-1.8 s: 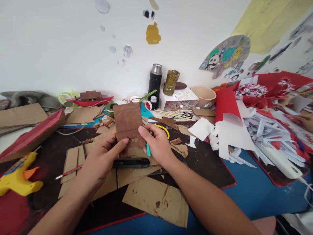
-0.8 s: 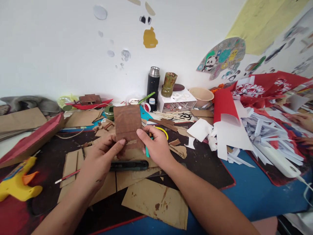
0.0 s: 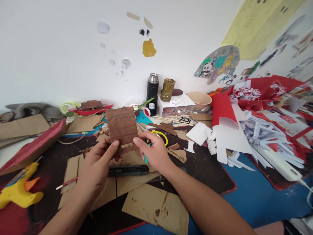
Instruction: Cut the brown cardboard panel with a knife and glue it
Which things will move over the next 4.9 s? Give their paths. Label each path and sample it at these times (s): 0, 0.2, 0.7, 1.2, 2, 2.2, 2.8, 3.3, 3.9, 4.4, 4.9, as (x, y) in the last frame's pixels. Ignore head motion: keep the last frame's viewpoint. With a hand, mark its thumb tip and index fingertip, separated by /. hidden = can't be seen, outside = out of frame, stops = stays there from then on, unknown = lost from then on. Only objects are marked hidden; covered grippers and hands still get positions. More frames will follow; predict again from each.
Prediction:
brown cardboard panel: (123, 131) (122, 130) (114, 128) (116, 130) (116, 127) (116, 126) (108, 136) (111, 129) (125, 137) (133, 138) (125, 127)
small teal glue bottle: (146, 158) (146, 158) (145, 158) (146, 157) (146, 157) (146, 156) (146, 160) (148, 154) (149, 153) (152, 149) (149, 154)
left hand: (120, 141)/(120, 145) (118, 140)/(119, 141) (110, 136)/(108, 140) (112, 137)/(109, 138) (115, 136)/(119, 134) (114, 136)/(118, 136) (100, 131)/(99, 131) (111, 135)/(103, 135) (117, 138)/(122, 136) (123, 146)/(119, 145) (120, 142)/(114, 140)
right hand: (131, 137)/(137, 142) (131, 138)/(136, 142) (130, 139)/(134, 144) (130, 139)/(136, 143) (133, 138)/(137, 142) (132, 139)/(136, 142) (128, 144)/(132, 147) (135, 133)/(137, 138) (136, 134)/(140, 138) (141, 129)/(142, 131) (136, 133)/(139, 139)

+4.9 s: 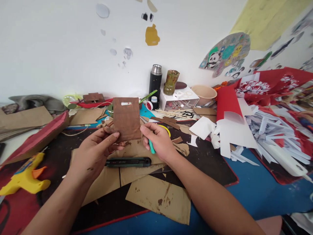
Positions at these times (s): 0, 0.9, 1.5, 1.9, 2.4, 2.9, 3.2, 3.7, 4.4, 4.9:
brown cardboard panel: (127, 119) (127, 121) (125, 123) (119, 121) (113, 117) (115, 116) (117, 117) (116, 108) (109, 111) (99, 136)
small teal glue bottle: (152, 146) (151, 147) (150, 147) (147, 147) (164, 145) (178, 143) (168, 142) stops
metal ruler: hidden hidden hidden hidden (166, 169) (166, 169) (157, 170) (145, 172) hidden hidden
left hand: (122, 134)/(116, 132) (118, 131)/(116, 131) (120, 131)/(117, 132) (118, 130)/(115, 131) (116, 129)/(112, 129) (116, 128)/(113, 131) (119, 129)/(114, 132) (112, 125)/(110, 128) (109, 127)/(106, 130) (97, 146)/(98, 145)
right hand: (139, 126)/(142, 132) (138, 127)/(142, 133) (138, 126)/(142, 134) (137, 125)/(142, 136) (159, 130)/(159, 133) (167, 141)/(167, 138) (152, 165)/(155, 166) (147, 168)/(149, 172) (146, 156)/(146, 154) (131, 168)/(138, 158)

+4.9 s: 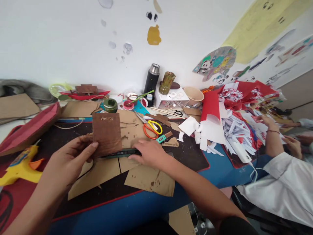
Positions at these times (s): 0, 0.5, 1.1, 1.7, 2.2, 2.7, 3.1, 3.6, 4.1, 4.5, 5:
brown cardboard panel: (107, 134) (125, 142) (132, 139) (133, 139) (133, 139) (133, 139) (133, 139) (127, 135) stops
dark green utility knife: (120, 153) (150, 133) (153, 136) (153, 137) (151, 132) (147, 138) (143, 140) (134, 136) (130, 139) stops
metal ruler: hidden hidden hidden hidden hidden hidden (151, 160) (150, 159) (148, 162) (148, 162) (133, 155)
red pencil: (71, 165) (71, 165) (71, 165) (71, 165) (71, 165) (71, 165) (71, 165) (89, 157) (89, 151) stops
left hand: (102, 142)/(98, 139) (117, 150)/(112, 146) (127, 153)/(124, 146) (139, 167)/(146, 161) (124, 174)/(137, 165) (119, 166)/(130, 157) (116, 161)/(128, 153) (119, 161)/(127, 153) (118, 156)/(126, 152) (116, 163)/(126, 155) (115, 163)/(125, 155)
right hand: (128, 159)/(133, 150) (152, 138)/(155, 143) (156, 139)/(156, 145) (156, 141)/(155, 146) (155, 140)/(155, 140) (147, 144)/(148, 146) (140, 149)/(145, 145) (134, 144)/(137, 139) (133, 146)/(134, 140) stops

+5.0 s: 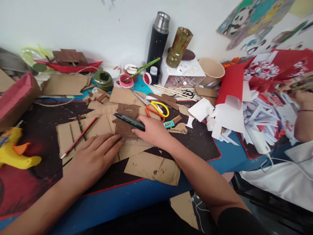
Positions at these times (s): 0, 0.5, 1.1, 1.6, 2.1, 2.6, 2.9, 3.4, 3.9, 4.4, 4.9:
dark green utility knife: (131, 121) (132, 121) (143, 134) (148, 138) (147, 140) (148, 138) (149, 138) stops
metal ruler: (133, 142) (133, 142) (131, 141) (131, 140) (129, 140) (130, 138) stops
left hand: (113, 150)/(125, 141) (115, 147)/(125, 138) (116, 147)/(124, 138) (116, 145)/(125, 136) (118, 143)/(123, 137) (118, 142)/(123, 136) (118, 143)/(122, 138) (118, 141)/(123, 135) (117, 142)/(123, 134) (116, 145)/(124, 136) (114, 151)/(127, 136)
right hand: (132, 130)/(136, 124) (132, 130)/(136, 124) (143, 140)/(146, 134) (147, 145)/(148, 135) (147, 146)/(149, 139) (150, 141)/(150, 135) stops

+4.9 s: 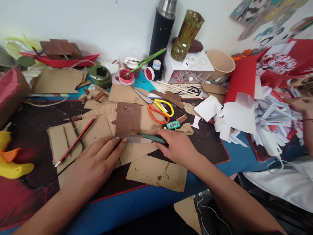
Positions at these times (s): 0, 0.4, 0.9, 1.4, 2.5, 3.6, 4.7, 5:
dark green utility knife: (154, 138) (154, 135) (151, 132) (142, 136) (138, 136) (140, 136) (137, 135) (137, 136)
right hand: (154, 143)/(153, 136) (153, 141)/(155, 139) (151, 139)/(154, 139) (146, 140)/(145, 136) (149, 138)/(150, 136) (157, 138)/(154, 137) (152, 137)/(150, 136) (152, 137)/(150, 136)

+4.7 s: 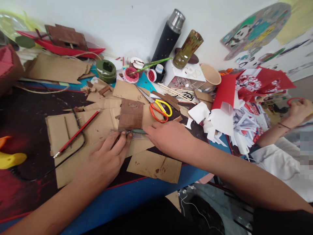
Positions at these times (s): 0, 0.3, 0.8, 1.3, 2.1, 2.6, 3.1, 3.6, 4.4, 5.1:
dark green utility knife: (138, 131) (139, 131) (137, 131) (134, 132) (138, 132) (148, 131) (142, 132) (138, 132) (142, 131) (144, 131)

